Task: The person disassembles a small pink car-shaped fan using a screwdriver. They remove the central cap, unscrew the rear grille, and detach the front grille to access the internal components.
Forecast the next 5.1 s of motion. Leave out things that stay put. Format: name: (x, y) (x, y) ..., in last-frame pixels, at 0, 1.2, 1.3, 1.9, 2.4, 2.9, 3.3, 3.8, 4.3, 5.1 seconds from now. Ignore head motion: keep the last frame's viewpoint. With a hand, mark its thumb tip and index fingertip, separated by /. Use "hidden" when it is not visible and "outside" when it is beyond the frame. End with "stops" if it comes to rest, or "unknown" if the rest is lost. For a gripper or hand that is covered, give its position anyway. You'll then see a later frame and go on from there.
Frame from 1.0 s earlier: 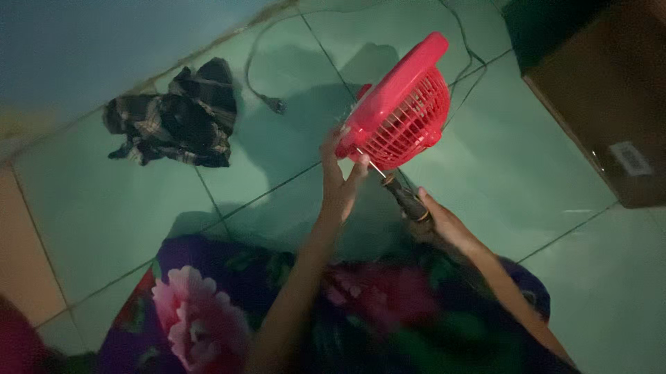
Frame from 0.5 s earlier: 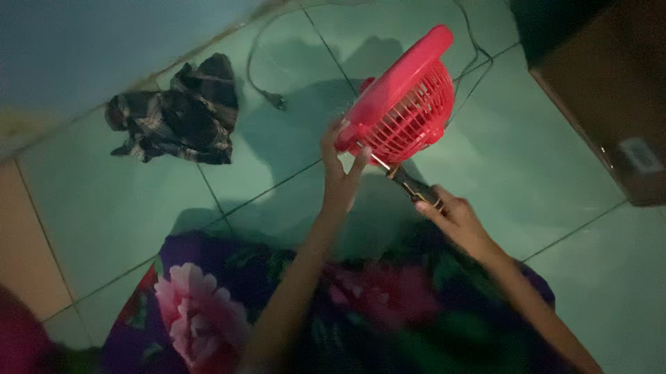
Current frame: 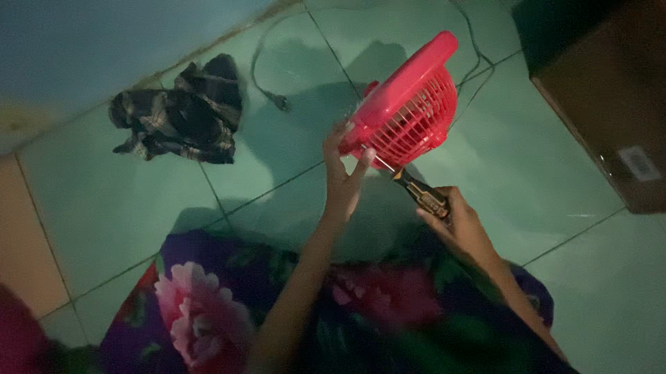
small pink car-shaped fan: (404, 105) (398, 104) (400, 102) (400, 102) (399, 105) (399, 108) (401, 105) (410, 103) (406, 106) (404, 127)
black and yellow screwdriver: (410, 184) (400, 184) (393, 189) (395, 182) (385, 191) (387, 195) (391, 186) (414, 178) (493, 179) (478, 162)
left hand: (370, 154)/(350, 124) (364, 148)/(340, 120) (367, 149)/(340, 119) (366, 147)/(340, 116) (364, 146)/(341, 118) (369, 144)/(343, 118) (368, 145)/(341, 116) (349, 138)/(350, 122) (428, 88)/(446, 35) (448, 96)/(432, 63)
right hand: (421, 213)/(436, 195) (415, 216)/(422, 199) (407, 224)/(410, 207) (427, 200)/(412, 207) (398, 225)/(405, 229) (397, 227)/(407, 215) (407, 212)/(402, 199) (456, 186)/(439, 200) (505, 204)/(511, 193) (418, 174)/(453, 133)

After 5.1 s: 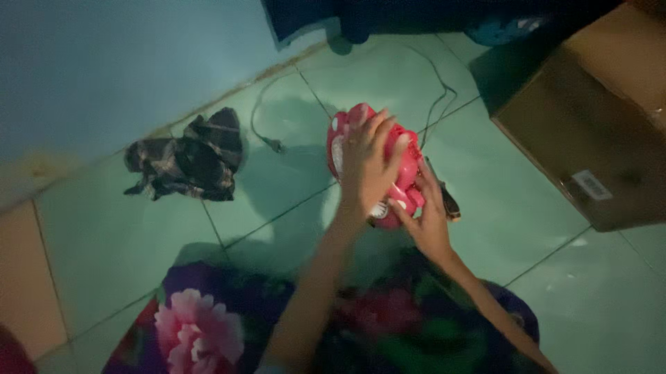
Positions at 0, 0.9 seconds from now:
left hand: (407, 138)/(394, 115) (401, 191)/(377, 143)
right hand: (392, 203)/(417, 168) (396, 203)/(451, 142)

